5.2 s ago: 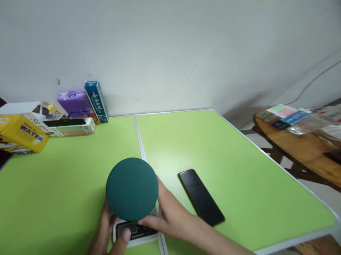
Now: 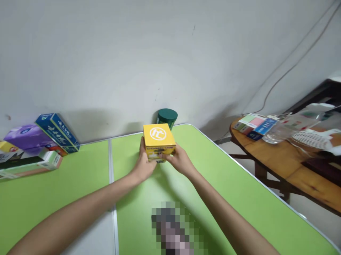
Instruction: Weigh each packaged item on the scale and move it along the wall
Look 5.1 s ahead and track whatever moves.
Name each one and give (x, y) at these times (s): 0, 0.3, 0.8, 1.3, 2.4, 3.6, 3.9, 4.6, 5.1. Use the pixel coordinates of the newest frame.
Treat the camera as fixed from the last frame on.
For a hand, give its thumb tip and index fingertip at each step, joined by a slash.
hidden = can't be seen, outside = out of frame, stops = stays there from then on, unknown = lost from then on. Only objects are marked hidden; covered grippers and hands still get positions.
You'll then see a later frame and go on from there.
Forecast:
yellow carton: (159, 141) (154, 126) (155, 121) (153, 125) stops
left hand: (158, 161)/(145, 136) (152, 137)/(143, 121) (153, 133)/(145, 119) (138, 172)/(137, 153) outside outside outside outside outside
right hand: (160, 153)/(160, 142) (157, 134)/(157, 128) (158, 128)/(165, 126) (160, 167)/(160, 163) outside outside/(196, 244) outside/(195, 242) outside/(194, 242) outside/(189, 239)

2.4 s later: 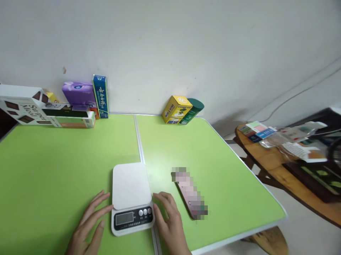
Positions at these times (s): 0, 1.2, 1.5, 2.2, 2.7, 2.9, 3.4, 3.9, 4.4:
black smartphone: (189, 193) (189, 193) (189, 193) (189, 193) (189, 193) (187, 189) (187, 188) (189, 191) (201, 191)
left hand: (102, 220)/(112, 206) (107, 214)/(116, 203) (106, 214)/(116, 203) (107, 212)/(116, 202) (109, 212)/(117, 203) (109, 213)/(118, 203) (111, 212)/(119, 202) (111, 212)/(119, 202) (108, 214)/(117, 203)
right hand: (157, 203)/(152, 194) (186, 202)/(203, 194) (185, 201)/(202, 193) (185, 200)/(201, 193) (185, 199)/(199, 190) (183, 196)/(194, 186) (184, 195)/(193, 185) (184, 199)/(198, 189) (197, 198)/(210, 192)

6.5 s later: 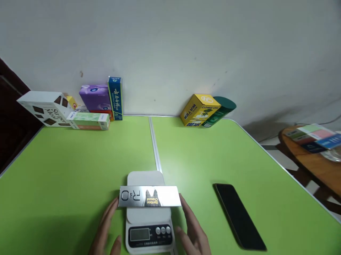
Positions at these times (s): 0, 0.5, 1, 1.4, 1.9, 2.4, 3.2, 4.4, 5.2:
silver and black toothpaste box: (149, 196) (154, 196) (223, 173) (230, 133) (194, 100) (189, 103) (187, 106) stops
light green and white toothpaste box: (89, 118) (89, 118) (89, 118) (89, 118) (89, 118) (89, 118) (89, 118) (93, 123) (150, 194)
right hand: (183, 221)/(184, 197) (187, 202)/(177, 192) (256, 183)/(236, 173) (261, 135)/(255, 125) (205, 93)/(203, 92) (198, 99)/(198, 91) (174, 156)/(169, 146) (103, 128)/(109, 118) (190, 208)/(186, 188)

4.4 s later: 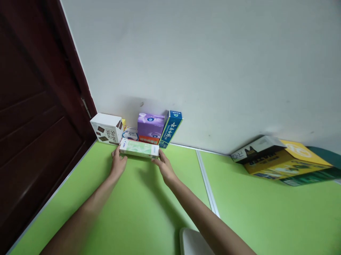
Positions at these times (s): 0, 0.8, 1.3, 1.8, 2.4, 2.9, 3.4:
light green and white toothpaste box: (140, 148) outside outside (306, 204) (261, 150) (265, 149) (278, 146)
right hand: (153, 159)/(157, 146) outside outside outside (268, 143)/(275, 139) (269, 144)/(277, 136) outside/(222, 244)

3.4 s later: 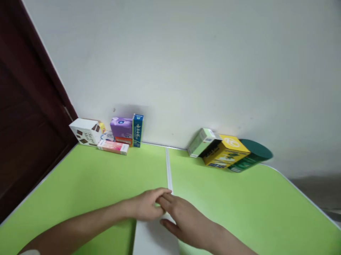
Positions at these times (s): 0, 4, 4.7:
pink and white toothpaste box: (113, 147) (194, 140) (191, 140)
right hand: (164, 222)/(155, 207) (199, 150)/(199, 140) (121, 240)/(114, 231)

